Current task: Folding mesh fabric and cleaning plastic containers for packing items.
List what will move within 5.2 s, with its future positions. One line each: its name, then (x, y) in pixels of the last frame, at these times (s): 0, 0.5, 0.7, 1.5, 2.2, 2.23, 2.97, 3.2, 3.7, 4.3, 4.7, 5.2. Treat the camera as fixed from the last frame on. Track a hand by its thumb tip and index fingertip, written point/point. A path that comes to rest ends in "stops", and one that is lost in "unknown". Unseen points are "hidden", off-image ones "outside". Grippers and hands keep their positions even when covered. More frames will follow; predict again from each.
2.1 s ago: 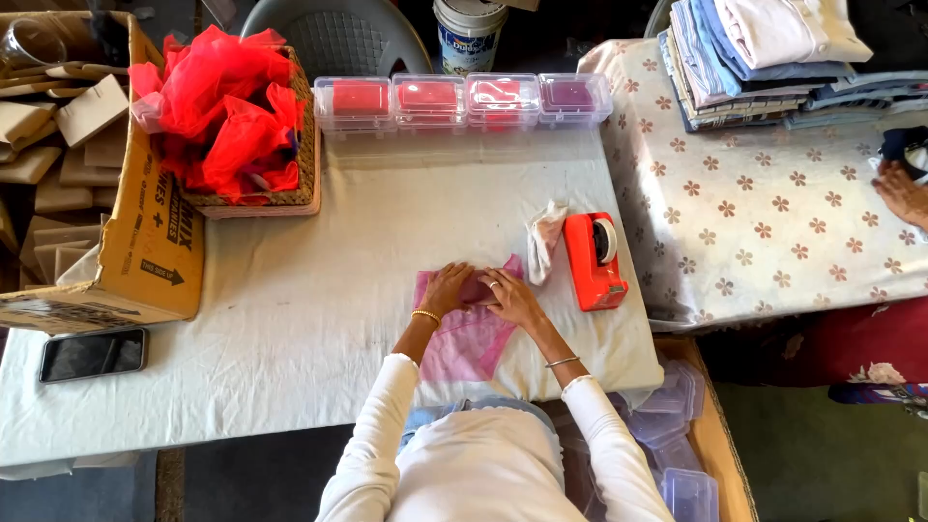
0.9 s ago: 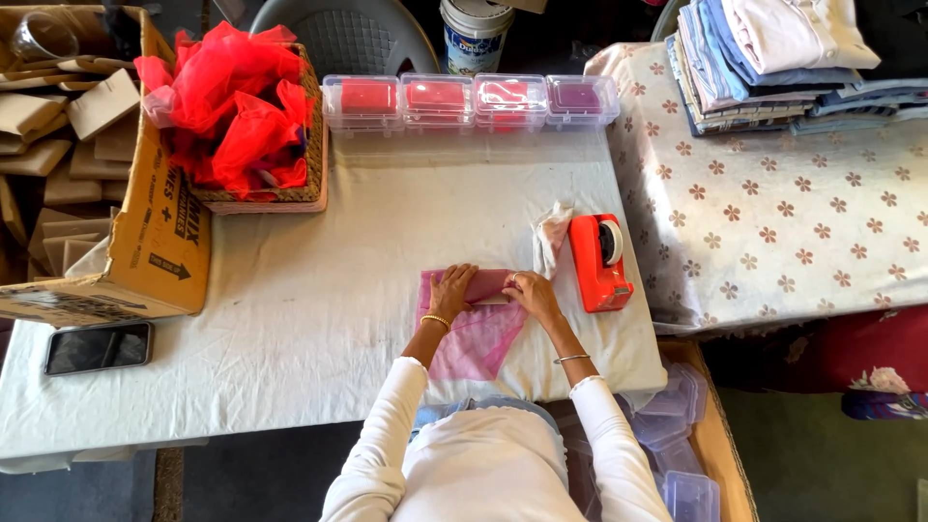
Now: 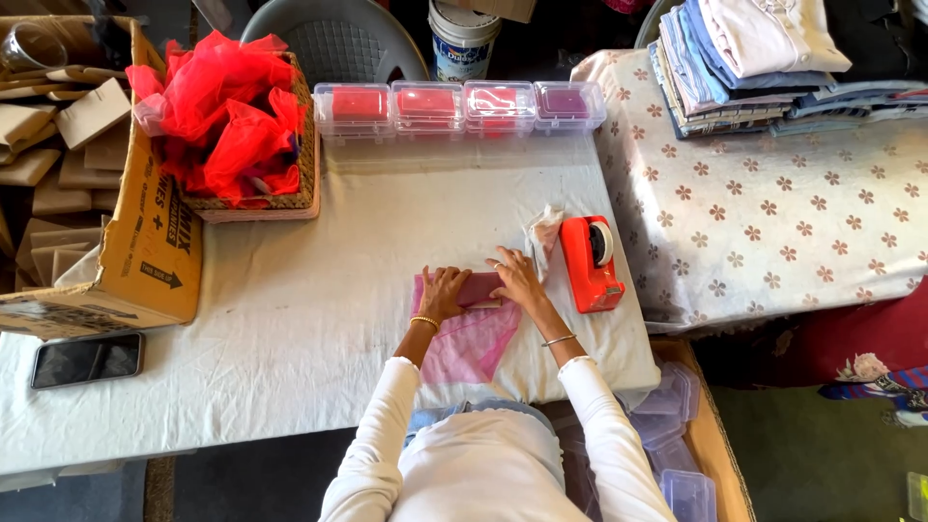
pink mesh fabric wrapped around a card: (467, 316) (464, 310) (459, 312) (456, 321) (450, 322) (449, 321) (453, 315) (449, 311) stops
left hand: (467, 314)/(471, 270) (454, 293)/(460, 256) (460, 298)/(461, 261) (446, 293)/(450, 284) (383, 305)/(388, 282) (394, 306)/(398, 285) (446, 321)/(453, 313) (444, 312)/(450, 302) (461, 330)/(430, 292) (463, 327)/(429, 291) (463, 330)/(433, 291) (465, 341)/(456, 296)
right hand: (493, 296)/(486, 258) (481, 291)/(473, 260) (480, 294)/(472, 263) (476, 302)/(468, 282) (479, 314)/(469, 298) (479, 315)/(469, 298) (464, 324)/(469, 298) (462, 315)/(467, 288) (464, 311)/(468, 271) (466, 314)/(460, 271) stops

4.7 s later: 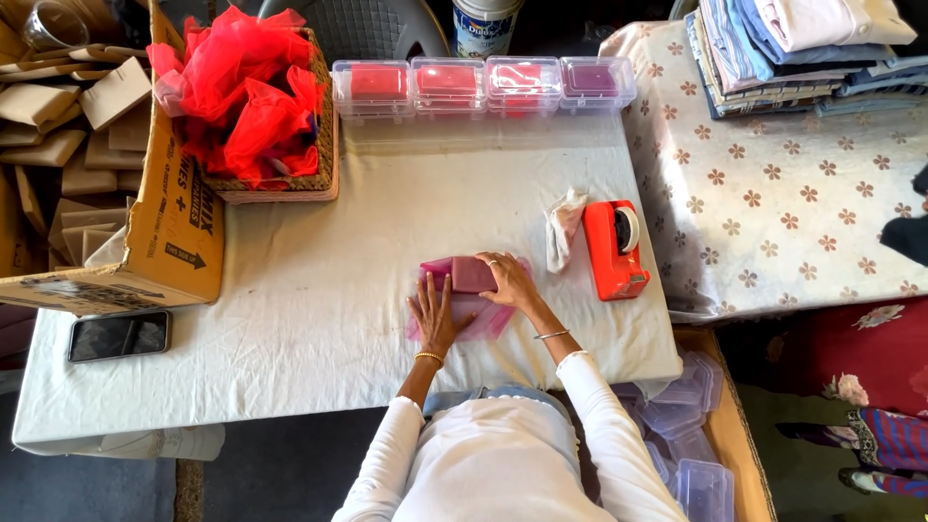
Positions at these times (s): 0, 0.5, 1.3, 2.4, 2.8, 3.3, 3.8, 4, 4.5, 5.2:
left hand: (476, 314)/(446, 274) (478, 325)/(470, 280) (504, 355)/(512, 330) (451, 282)/(457, 264) (440, 276)/(452, 263) (405, 289)/(416, 274) (453, 301)/(456, 281) (452, 300)/(460, 294) (452, 301)/(455, 295) (447, 299)/(456, 286)
right hand: (480, 295)/(476, 254) (474, 293)/(474, 248) (474, 279)/(467, 249) (466, 285)/(463, 264) (454, 291)/(457, 261) (480, 282)/(467, 267) (477, 288)/(466, 269) (479, 299)/(470, 278) (471, 287)/(478, 263) (457, 308)/(464, 283)

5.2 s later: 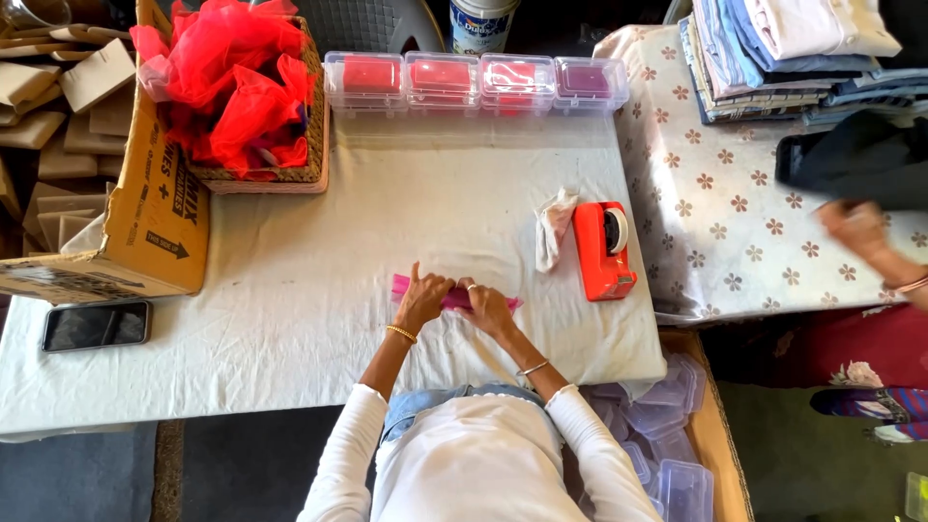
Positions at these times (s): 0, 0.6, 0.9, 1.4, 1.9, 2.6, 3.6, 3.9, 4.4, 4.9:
left hand: (443, 299)/(452, 286) (445, 301)/(459, 289) (428, 300)/(396, 274) (438, 281)/(433, 273) (416, 279)/(417, 273) (418, 283)/(418, 274) (446, 299)/(450, 283) (447, 313)/(446, 281) (450, 320)/(424, 279) (445, 292)/(425, 280)
right hand: (453, 308)/(461, 283) (466, 300)/(460, 288) (467, 299)/(466, 280) (461, 304)/(462, 284) (460, 306)/(474, 280) (469, 302)/(468, 293) (452, 304)/(459, 286) (455, 306)/(451, 284) (456, 312)/(451, 301) (458, 329)/(451, 308)

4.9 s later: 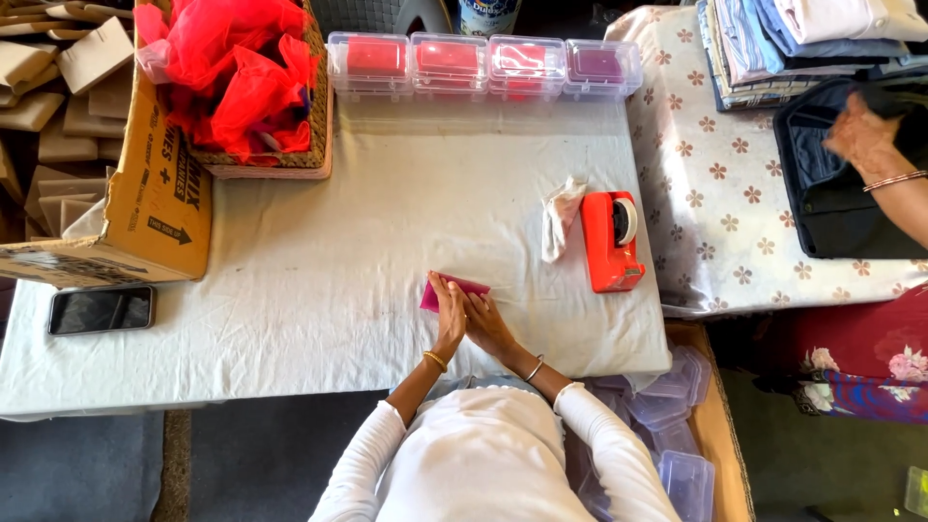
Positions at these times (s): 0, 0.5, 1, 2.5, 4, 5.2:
pink mesh fabric wrapped around a card: (454, 294) (460, 295) (459, 296) (357, 254) (347, 254) (347, 254)
left hand: (451, 283)/(430, 270) (429, 282)/(413, 281) (419, 274)/(425, 284) (357, 253)/(340, 262) (468, 299)/(449, 282) (406, 255)/(475, 259)
right hand: (462, 320)/(456, 299) (455, 318)/(455, 288) (462, 310)/(459, 283) (468, 286)/(459, 289) (611, 399)/(602, 412) (485, 316)/(498, 296)

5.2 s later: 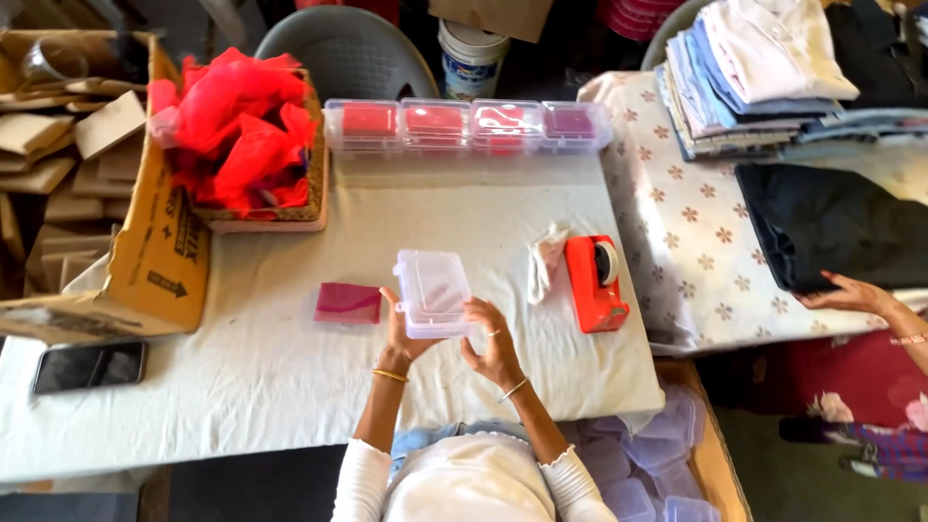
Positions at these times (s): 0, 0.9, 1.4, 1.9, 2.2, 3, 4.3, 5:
clear plastic hinged container: (434, 293) (398, 295) (424, 273) (424, 265) (433, 253) stops
white wiping cloth: (544, 261) (544, 261) (512, 229) (497, 250) (456, 277) (453, 273) (438, 301) (412, 285)
left hand: (381, 290)/(447, 282) (360, 309)/(401, 278) (409, 301)/(414, 285) (415, 311)/(392, 289) (428, 318)/(419, 297) (427, 318)/(417, 307) (428, 320)/(418, 304) (427, 319)/(407, 290)
right hand: (465, 334)/(474, 312) (468, 297)/(455, 291) (502, 239)/(500, 210) (498, 246)/(503, 235) (452, 272)/(461, 257) (453, 269)/(451, 260) (440, 308)/(435, 301) (415, 287)/(408, 280)

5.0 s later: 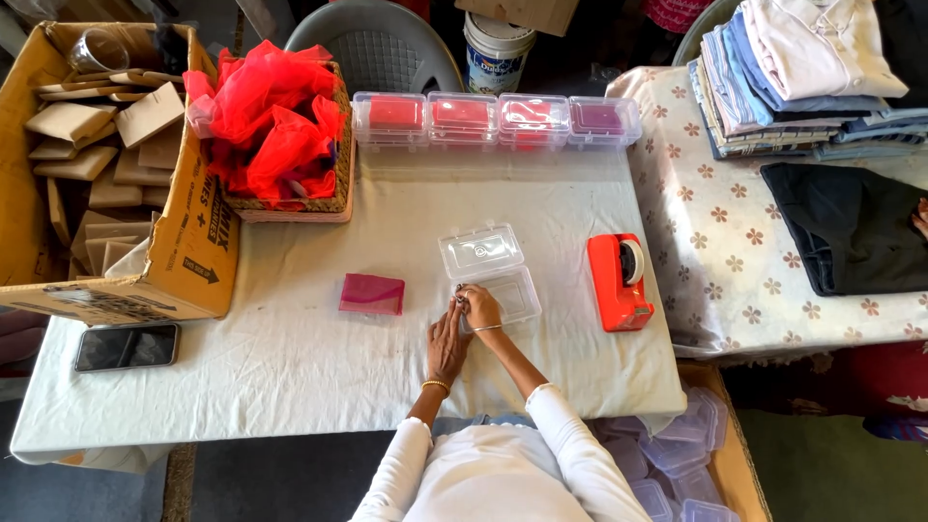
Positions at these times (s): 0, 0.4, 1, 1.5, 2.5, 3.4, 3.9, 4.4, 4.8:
white wiping cloth: (461, 297) (476, 318) (474, 319) (470, 298) (513, 282) (471, 296) (518, 291) (477, 318) (520, 306)
left hand: (471, 333)/(457, 302) (477, 338)/(465, 306) (475, 337)/(463, 304) (478, 336)/(467, 304) (482, 336)/(469, 315) stops
right hand: (463, 299)/(458, 292) (477, 327)/(470, 321) (472, 308)/(470, 304) (474, 293)/(472, 289) (511, 281)/(505, 277) (474, 316)/(457, 301) (509, 298)/(512, 297) (477, 322)/(473, 318) (511, 312)/(514, 308)

